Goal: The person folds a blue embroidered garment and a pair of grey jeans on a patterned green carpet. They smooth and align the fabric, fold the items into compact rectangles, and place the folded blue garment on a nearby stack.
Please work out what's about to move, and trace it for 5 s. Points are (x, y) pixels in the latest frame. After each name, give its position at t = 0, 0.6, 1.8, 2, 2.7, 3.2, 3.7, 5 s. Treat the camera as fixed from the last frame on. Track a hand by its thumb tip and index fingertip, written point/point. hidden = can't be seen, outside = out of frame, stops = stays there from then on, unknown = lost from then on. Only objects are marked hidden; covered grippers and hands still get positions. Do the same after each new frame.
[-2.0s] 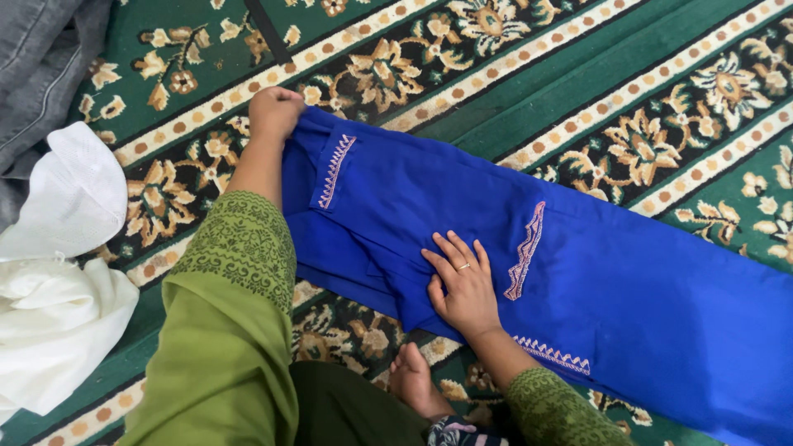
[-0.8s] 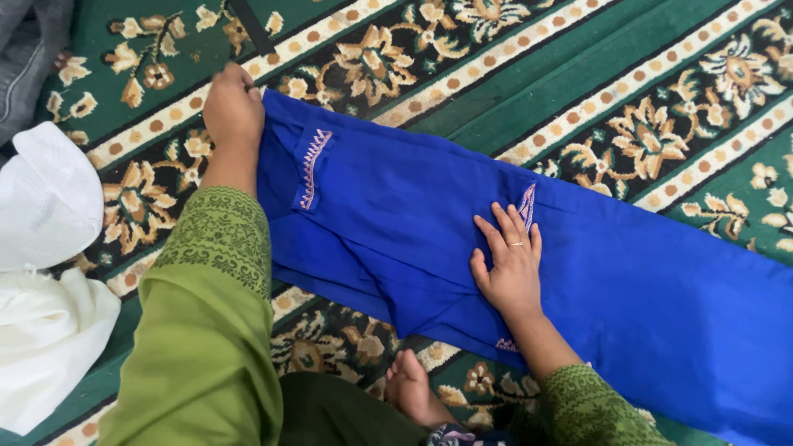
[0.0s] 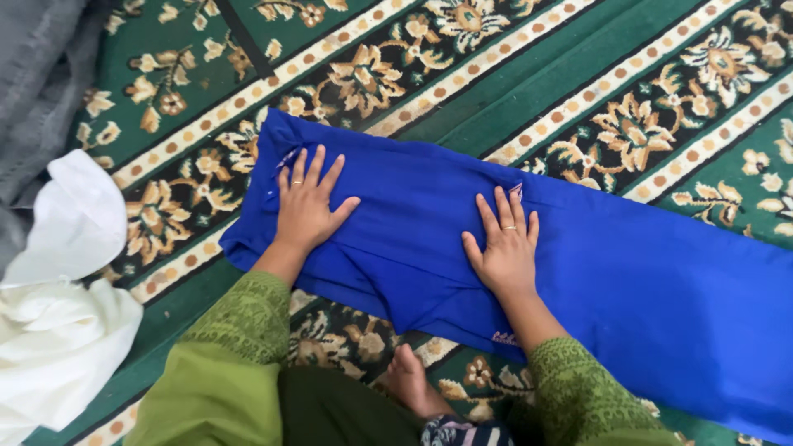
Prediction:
blue embroidered garment: (551, 270) (537, 253) (530, 284) (530, 284) (536, 269) (543, 269) (552, 276) (529, 263)
left hand: (357, 201)/(342, 157) (281, 188)/(253, 182) (489, 275)/(494, 241) (512, 297)/(505, 245) (502, 288)/(512, 247) stops
right hand: (465, 237)/(480, 198) (526, 328)/(526, 290) (590, 338)/(585, 313) (730, 361)/(734, 337) (788, 389)/outside outside (782, 331)/outside (779, 360)/outside

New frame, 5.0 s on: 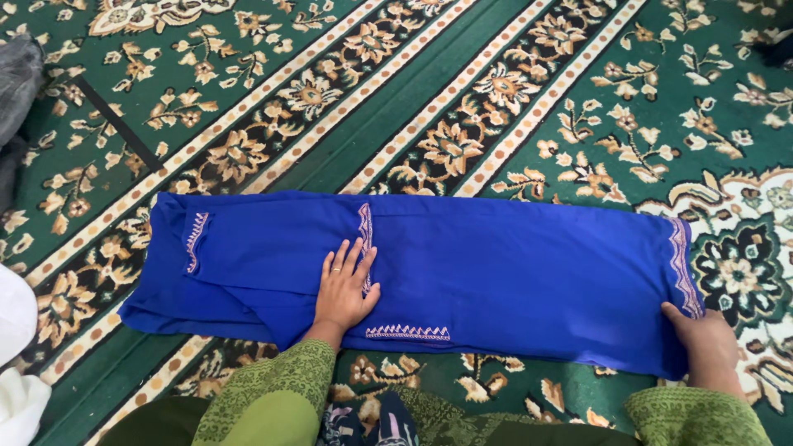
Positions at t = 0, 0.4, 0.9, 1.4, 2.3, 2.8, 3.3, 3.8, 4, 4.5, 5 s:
blue embroidered garment: (415, 270) (412, 274) (385, 276) (347, 272) (343, 271) (351, 266) (341, 273) (319, 277) (317, 278) (461, 297) (458, 291)
left hand: (377, 286)/(373, 248) (376, 287)/(372, 250) (390, 272)/(375, 244) (415, 267)/(420, 275) (426, 244)/(418, 224) (419, 253)/(401, 246) (363, 242)/(364, 232) (290, 243)/(296, 237) (291, 244)/(296, 236) (426, 265)/(428, 257) (444, 269)/(446, 264)
right hand: (659, 301)/(704, 319) (666, 296)/(676, 297) (536, 250)/(554, 229) (401, 306)/(411, 288) (446, 317)/(449, 289) (452, 306)/(455, 281) (464, 295)/(465, 278) (461, 274)/(468, 278) (441, 271)/(443, 271) (611, 295)/(631, 290) (410, 333)/(457, 289)

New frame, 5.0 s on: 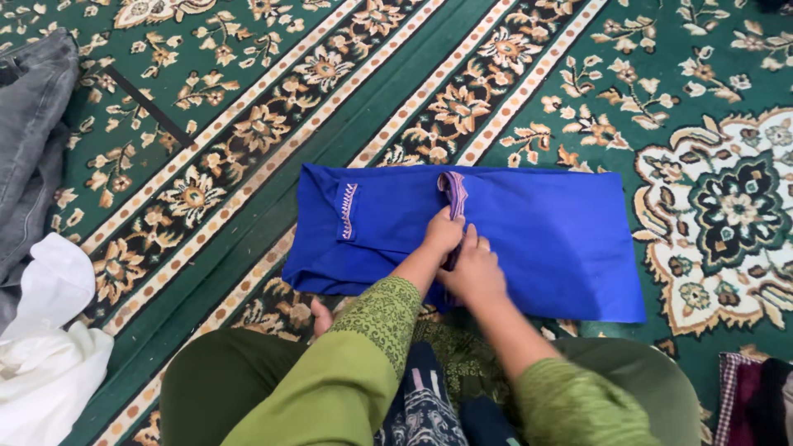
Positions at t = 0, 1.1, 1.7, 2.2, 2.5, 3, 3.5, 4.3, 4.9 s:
blue embroidered garment: (477, 235) (461, 236) (457, 227) (429, 228) (418, 220) (425, 222) (418, 226) (423, 231) (400, 229)
left hand: (462, 216)/(464, 212) (467, 209)/(462, 202) (401, 162)/(399, 149) (310, 173)/(306, 163) (352, 197)/(350, 174) (345, 212)/(341, 184) (340, 212)/(339, 186) (335, 215)/(335, 187) (330, 217)/(331, 188)
right hand: (435, 269)/(477, 226) (476, 254)/(487, 226) (408, 265)/(406, 220) (319, 274)/(309, 235) (383, 231)/(369, 232) (374, 204)/(355, 202) (493, 162)/(483, 154) (395, 189)/(381, 184) (523, 164)/(513, 158)

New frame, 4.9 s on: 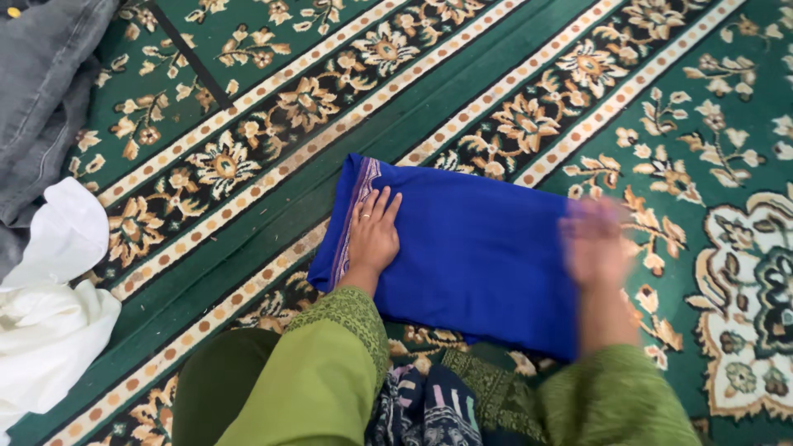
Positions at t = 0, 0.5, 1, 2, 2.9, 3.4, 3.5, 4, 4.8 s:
blue embroidered garment: (461, 253) (484, 272) (484, 267) (489, 261) (485, 266) (486, 258) (486, 259) (481, 258) (431, 235)
left hand: (388, 224)/(397, 194) (393, 221)/(395, 193) (458, 316)/(465, 314) (461, 319)/(465, 283) (447, 279)/(450, 269) (449, 292)/(444, 264) (449, 292)/(445, 265) (452, 283)/(444, 261) (398, 213)/(396, 194)
right hand: (612, 216)/(603, 207) (654, 307)/(643, 317) (558, 337)/(543, 324) (509, 286)/(500, 275) (650, 294)/(673, 292) (601, 283)/(620, 301) (605, 282)/(604, 299) (594, 284)/(592, 271) (507, 285)/(513, 255)

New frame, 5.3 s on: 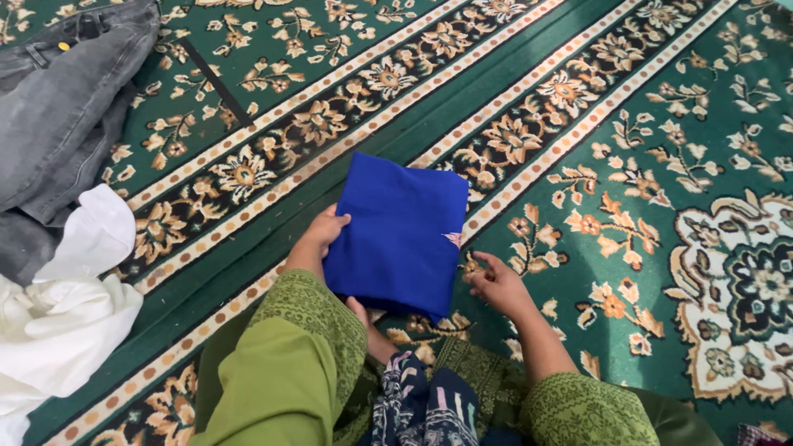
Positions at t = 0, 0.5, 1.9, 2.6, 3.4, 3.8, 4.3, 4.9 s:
blue embroidered garment: (396, 235) (394, 244) (491, 278) (482, 278) (477, 278) (487, 282) (483, 270) (483, 270)
left hand: (349, 216)/(352, 203) (362, 264)/(341, 253) (428, 265)/(421, 258) (416, 273)/(401, 258) (417, 279)/(401, 266) (428, 264)/(416, 253) (479, 261)/(479, 229) (479, 269)/(476, 231)
right hand: (475, 276)/(477, 255) (398, 204)/(402, 174) (563, 289)/(565, 290) (537, 306)/(555, 316) (539, 303)/(555, 310) (543, 298)/(556, 306) (502, 254)/(517, 229) (494, 258)/(513, 229)

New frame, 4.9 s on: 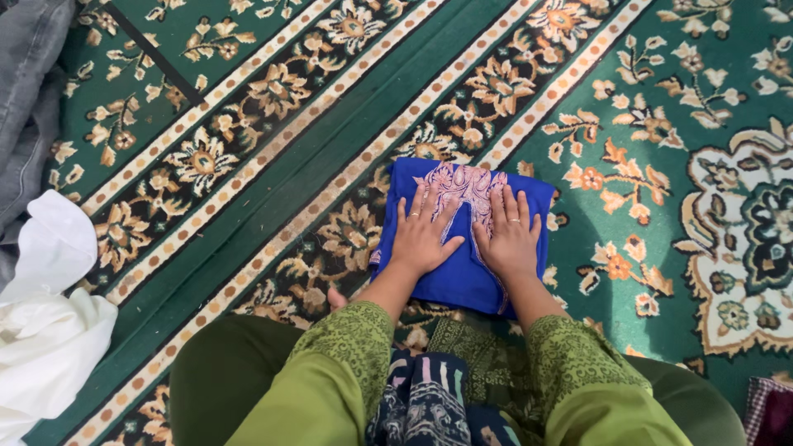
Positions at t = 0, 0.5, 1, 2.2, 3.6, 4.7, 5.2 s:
left hand: (460, 239)/(454, 198) (436, 196)/(422, 161) (450, 201)/(435, 160) (459, 220)/(458, 194) (409, 176)/(401, 167) (408, 170)/(398, 152) (405, 178)/(390, 153)
right hand: (475, 225)/(494, 191) (483, 205)/(494, 180) (473, 208)/(485, 176) stops

